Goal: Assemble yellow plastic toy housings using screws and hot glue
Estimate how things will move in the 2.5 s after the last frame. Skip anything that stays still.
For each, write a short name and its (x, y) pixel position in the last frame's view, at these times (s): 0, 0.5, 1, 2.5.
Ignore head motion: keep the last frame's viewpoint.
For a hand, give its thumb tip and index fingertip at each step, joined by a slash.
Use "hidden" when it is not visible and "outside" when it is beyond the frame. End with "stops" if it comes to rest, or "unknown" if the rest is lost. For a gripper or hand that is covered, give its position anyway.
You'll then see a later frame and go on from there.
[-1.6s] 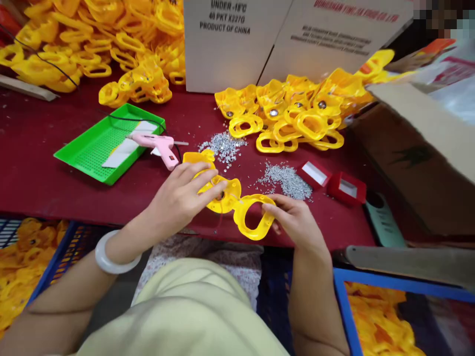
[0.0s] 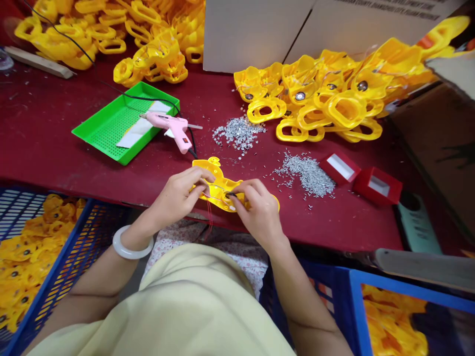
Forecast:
left hand: (202, 186)/(214, 185) (225, 194)/(224, 195) (221, 194)/(222, 195) (223, 206)/(221, 200)

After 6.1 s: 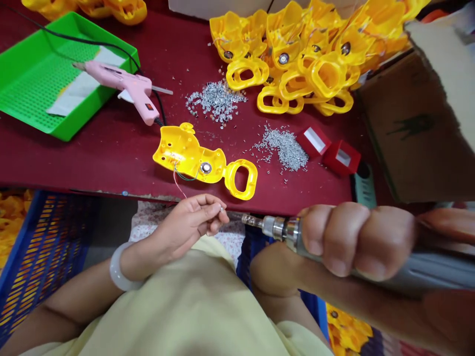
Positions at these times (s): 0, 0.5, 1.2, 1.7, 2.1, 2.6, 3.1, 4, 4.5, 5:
yellow plastic toy housing with speaker and wires: (206, 164) (206, 164) (200, 161) (197, 159) (200, 160) (209, 165) (203, 164) stops
grey electric screwdriver: hidden hidden hidden (224, 109) (216, 89) hidden hidden hidden hidden hidden
small silver screw: (226, 212) (226, 210) (199, 157) hidden hidden hidden hidden hidden hidden hidden
small silver screw: hidden hidden hidden hidden hidden hidden hidden (212, 191) (210, 191) (184, 171)
left hand: (228, 205)/(222, 211) (230, 206)/(223, 208) (204, 183)/(209, 175) (203, 180)/(207, 176) (205, 181)/(208, 178) (206, 159)/(206, 152) (233, 123)/(234, 123) (210, 191)/(210, 189) (209, 193)/(210, 190) (198, 179)/(212, 147)

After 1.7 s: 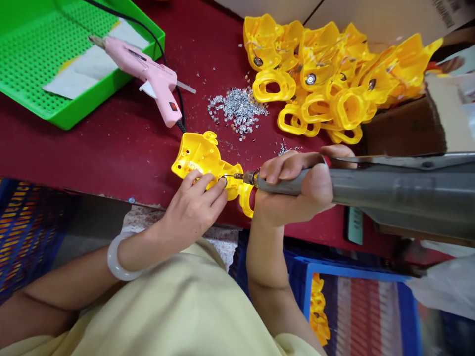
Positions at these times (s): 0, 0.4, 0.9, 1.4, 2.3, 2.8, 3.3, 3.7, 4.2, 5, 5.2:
yellow plastic toy housing with speaker and wires: (217, 172) (218, 172) (228, 180) (221, 178) (221, 178) (221, 178) (222, 177) (220, 177) (220, 179) (224, 176) (224, 176)
grey electric screwdriver: hidden hidden hidden hidden hidden hidden hidden hidden hidden (425, 294) (445, 319)
small silver screw: hidden hidden hidden hidden (241, 220) (237, 218) (230, 206) hidden hidden hidden hidden
left hand: (223, 198)/(225, 192) (224, 199)/(225, 194) (232, 178)/(231, 169) (253, 136)/(254, 136) (242, 222)/(237, 216) (237, 220)/(236, 216) (215, 194)/(239, 166) (216, 192)/(235, 164) (213, 191)/(231, 165) (194, 190)/(194, 186) (206, 200)/(186, 203)
right hand: (318, 165)/(332, 155) (299, 149)/(307, 144) (465, 282)/outside (420, 305)/(446, 282) unknown

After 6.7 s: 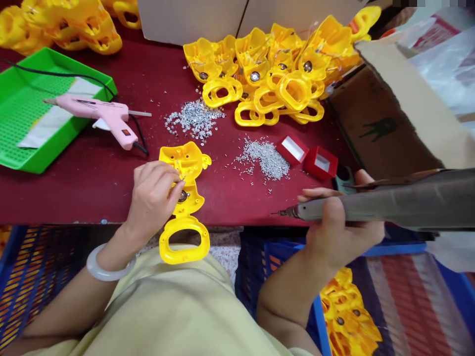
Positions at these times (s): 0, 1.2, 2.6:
grey electric screwdriver: (386, 205) (330, 98) hidden
left hand: (181, 183)/(181, 186) (188, 180)/(186, 177) (189, 188)/(187, 170)
right hand: (327, 194)/(354, 172) (268, 109)/(276, 107) (346, 221)/(352, 182)

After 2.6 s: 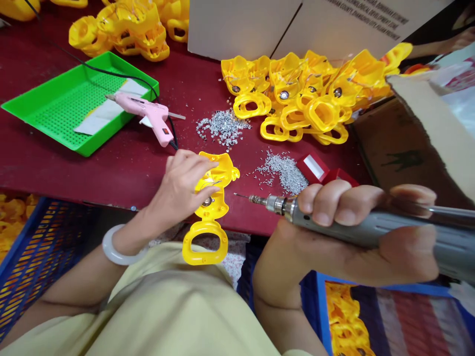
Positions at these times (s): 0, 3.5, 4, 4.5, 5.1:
yellow plastic toy housing with speaker and wires: (210, 203) (229, 215) (218, 204) (219, 190) (218, 190)
grey electric screwdriver: (379, 229) (407, 203) (383, 239) (368, 245) (368, 245)
left hand: (220, 188)/(220, 171) (229, 187)/(222, 198) (190, 181)/(203, 176) (184, 189)/(192, 186) (206, 193)/(207, 193)
right hand: (404, 231)/(415, 198) (285, 168)/(279, 150) (355, 218)/(387, 209) (343, 258)/(334, 247) (213, 207)/(208, 205)

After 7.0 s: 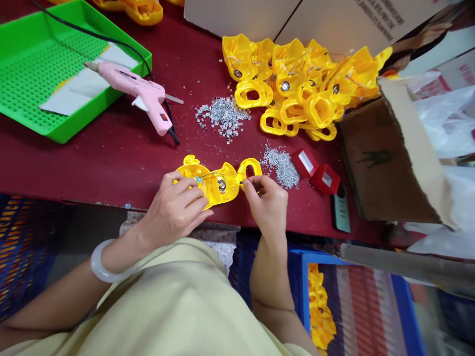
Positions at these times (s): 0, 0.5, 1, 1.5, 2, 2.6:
right hand: (247, 181)/(246, 185) (239, 182)/(239, 186) (240, 180)/(241, 169) (247, 190)/(235, 184) (250, 192)/(235, 184) (249, 194)/(237, 183)

